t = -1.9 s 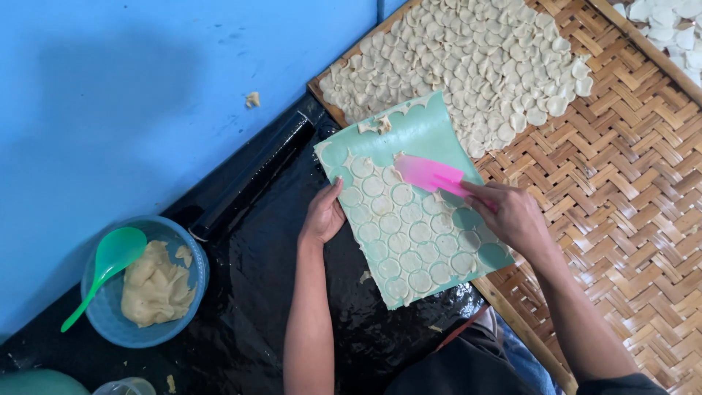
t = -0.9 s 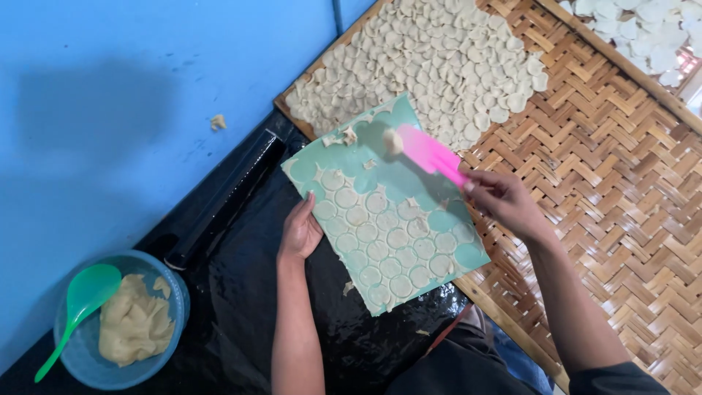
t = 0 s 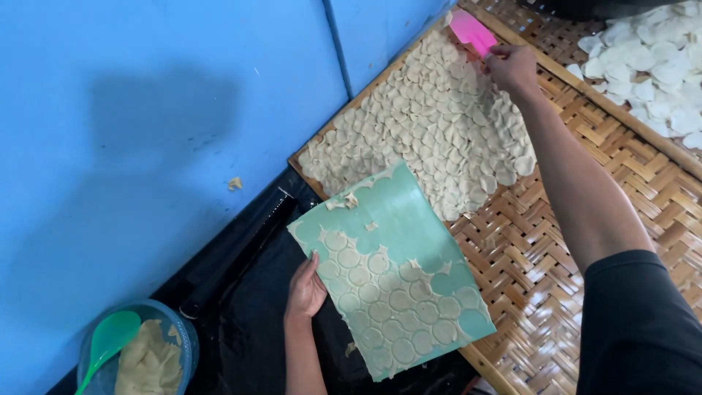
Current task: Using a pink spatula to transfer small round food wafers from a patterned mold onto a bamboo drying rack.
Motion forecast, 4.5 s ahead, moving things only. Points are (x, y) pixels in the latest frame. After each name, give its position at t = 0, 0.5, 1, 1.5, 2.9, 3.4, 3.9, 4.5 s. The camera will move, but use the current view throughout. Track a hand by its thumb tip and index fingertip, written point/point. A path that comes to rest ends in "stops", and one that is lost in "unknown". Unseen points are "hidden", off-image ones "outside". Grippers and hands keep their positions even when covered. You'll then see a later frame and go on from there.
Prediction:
green plastic sheet: (391, 271) (390, 271) (384, 261) (373, 264) (380, 266) (381, 265) (377, 266) (383, 272)
pink spatula: (479, 38) (490, 36) (433, 153) (375, 251) (374, 241) (400, 219) (496, 67) (481, 52)
round dough wafer: (449, 18) (456, 31) hidden hidden hidden hidden hidden hidden
round dough wafer: (336, 241) (336, 242) (332, 233) (327, 236) (327, 239) (353, 208) (463, 48) (447, 37)
left hand: (313, 254)/(329, 246) (312, 255)/(330, 246) (307, 249)/(322, 238) (302, 250)/(321, 239) (303, 250)/(322, 239) (304, 251)/(322, 241) (300, 253)/(315, 244) (304, 255)/(321, 245)
right hand: (488, 56)/(489, 50) (513, 62)/(499, 35) (461, 188)/(453, 172) (414, 277)/(396, 258) (405, 264)/(396, 245) (433, 251)/(422, 234) (506, 93)/(508, 77) (491, 73)/(490, 61)

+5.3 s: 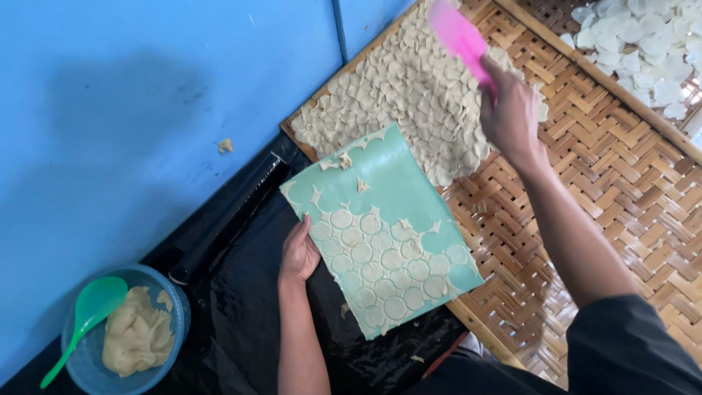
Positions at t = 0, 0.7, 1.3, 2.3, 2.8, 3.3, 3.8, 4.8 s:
pink spatula: (468, 46) (391, 226) (383, 231) (378, 221) (401, 206) (401, 204) (387, 218) (458, 128)
round dough wafer: (371, 224) hidden hidden (367, 227) (367, 227) (366, 227) (366, 228) (427, 101)
right hand: (486, 85)/(484, 59) (418, 253)/(410, 234) (419, 256)/(406, 238) (410, 246)/(400, 227) (425, 239)/(421, 219) (426, 233)/(422, 219) (416, 240)/(409, 224) (478, 163)/(476, 150)

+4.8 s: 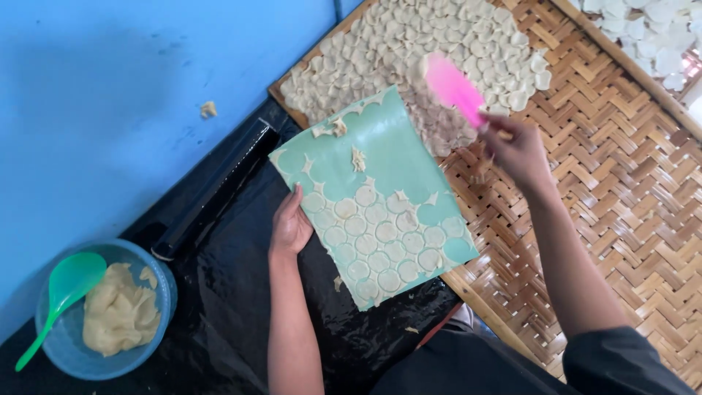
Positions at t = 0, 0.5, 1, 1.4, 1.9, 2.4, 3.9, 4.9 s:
green plastic sheet: (374, 197) (377, 204) (379, 205) (378, 204) (379, 203) (362, 166) (378, 149) (365, 191)
pink spatula: (461, 94) outside outside outside (422, 176) (578, 222) (456, 191) (441, 151)
round dough wafer: hidden hidden hidden hidden (367, 200) (343, 196) (383, 177) (372, 199)
left hand: (297, 187)/(313, 177) (299, 190)/(313, 182) (301, 191)/(317, 182) (300, 190)/(316, 181) (298, 191)/(316, 179) (272, 201)/(283, 179) (361, 242)/(353, 215) (285, 224)/(307, 205)
right hand: (480, 131)/(478, 118) (506, 13)/(509, 5) (510, 10)/outside (528, 20)/outside (448, 213)/(445, 192) (504, 246)/(503, 254) (377, 244)/(393, 221) (447, 217)/(457, 206)

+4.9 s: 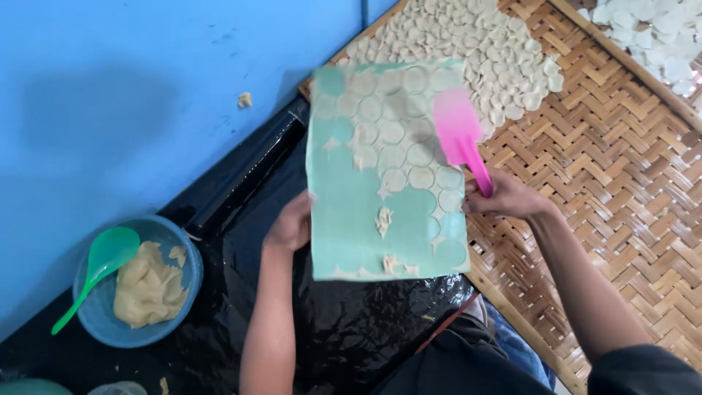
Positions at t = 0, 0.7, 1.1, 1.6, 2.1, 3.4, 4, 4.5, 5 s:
green plastic sheet: (388, 172) (375, 167) (375, 162) (377, 165) (380, 171) (363, 257) (360, 244) (358, 241) (364, 247)
pink spatula: (463, 140) (445, 170) (439, 181) (433, 181) (433, 188) (444, 178) (451, 177) (381, 207) (355, 191)
round dough wafer: (395, 180) (387, 170) (386, 171) (389, 173) (394, 172) (406, 163) stops
round dough wafer: hidden (324, 102) (321, 108) (324, 110) (330, 113) (303, 197) (300, 188) (301, 185) (305, 190)
left hand: (313, 195)/(332, 182) (344, 198)/(348, 189) (348, 201)/(349, 186) (350, 203)/(350, 189) (350, 204)/(352, 192) (331, 290)/(331, 272) (332, 283)/(332, 267) stops
right hand: (465, 204)/(475, 194) (470, 198)/(471, 198) (460, 208)/(458, 195) (456, 207)/(454, 194) (463, 216)/(453, 204) (466, 200)/(463, 191) (475, 208)/(475, 186) (409, 237)/(405, 219) (381, 220)/(377, 200)

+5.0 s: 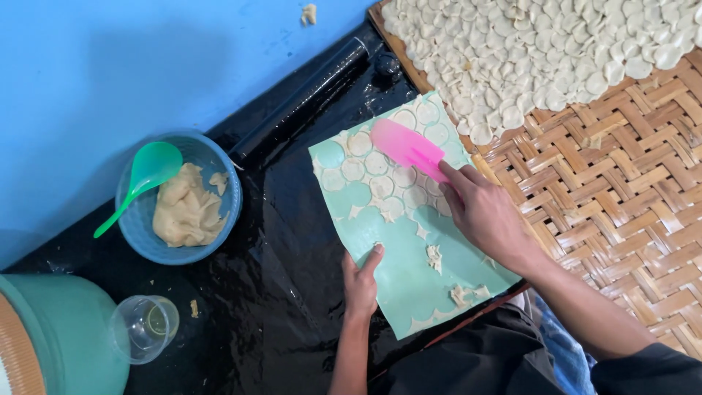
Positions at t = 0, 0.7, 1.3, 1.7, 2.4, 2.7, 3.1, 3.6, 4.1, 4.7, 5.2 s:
green plastic sheet: (415, 214) (422, 216) (421, 220) (417, 218) (415, 219) (417, 219) (416, 221) (432, 260) (441, 258) stops
pink spatula: (418, 153) (413, 151) (406, 157) (400, 128) (343, 104) (339, 106) (372, 81) (505, 90) (494, 85) (485, 90) (486, 82)
round dough wafer: (360, 144) (360, 144) (354, 150) (354, 148) (359, 146) (358, 147) (372, 136) (515, 134) (504, 123) (506, 123) hidden
round dough wafer: hidden hidden hidden hidden hidden hidden (330, 182) (348, 204) (359, 198) stops
left hand: (379, 247)/(374, 228) (380, 247)/(372, 227) (378, 248)/(373, 229) (377, 247)/(372, 229) (377, 248)/(372, 229) (378, 248)/(372, 227) (375, 248)/(369, 229) (382, 284)/(382, 268) (393, 278)/(393, 261) stops
right hand: (442, 188)/(440, 165) (445, 181)/(438, 162) (445, 188)/(434, 173) (409, 180)/(425, 166) (367, 145)/(372, 135) (357, 149)/(368, 143) (379, 137)/(384, 130) (521, 136)/(527, 127) (511, 124)/(519, 113) (521, 122)/(513, 105) (501, 125)/(517, 105)

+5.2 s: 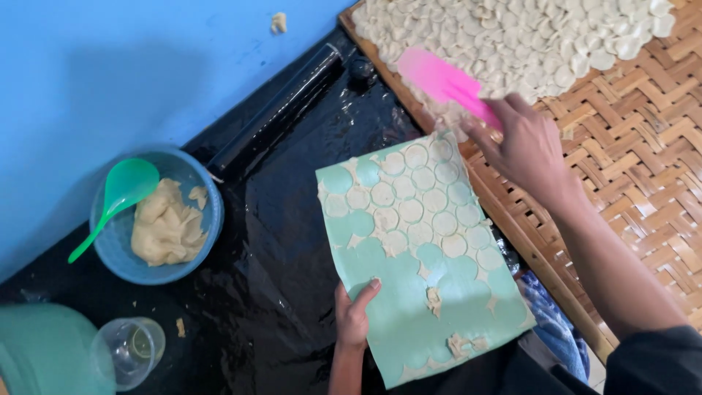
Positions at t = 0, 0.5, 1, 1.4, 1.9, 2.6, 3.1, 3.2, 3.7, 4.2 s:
green plastic sheet: (422, 258) (416, 245) (417, 246) (419, 248) (423, 263) (429, 261) (425, 245) stops
pink spatula: (452, 86) (383, 186) (380, 189) (393, 189) (545, 140) (559, 132) (518, 147) (518, 149) (511, 153) (499, 160)
round dough wafer: (336, 205) (332, 198) (331, 199) (342, 193) (499, 113) (514, 110) hidden hidden hidden hidden
round dough wafer: hidden hidden hidden hidden (434, 157) (442, 155) (428, 143) (427, 143) (429, 142) (449, 141)
left hand: (375, 282)/(375, 264) (371, 274)/(368, 255) (370, 274)/(369, 254) (370, 276)/(369, 256) (376, 278)/(377, 262) (382, 273)/(380, 253) (381, 262)/(377, 243) stops
right hand: (468, 127)/(483, 107) (415, 214)/(410, 188) (417, 203)/(408, 187) (434, 208)/(422, 197) (564, 177)/(565, 170) (572, 164)/(580, 152) (541, 187)/(542, 165) (538, 187)/(540, 165) (534, 189)/(532, 169) (531, 193)/(526, 177)

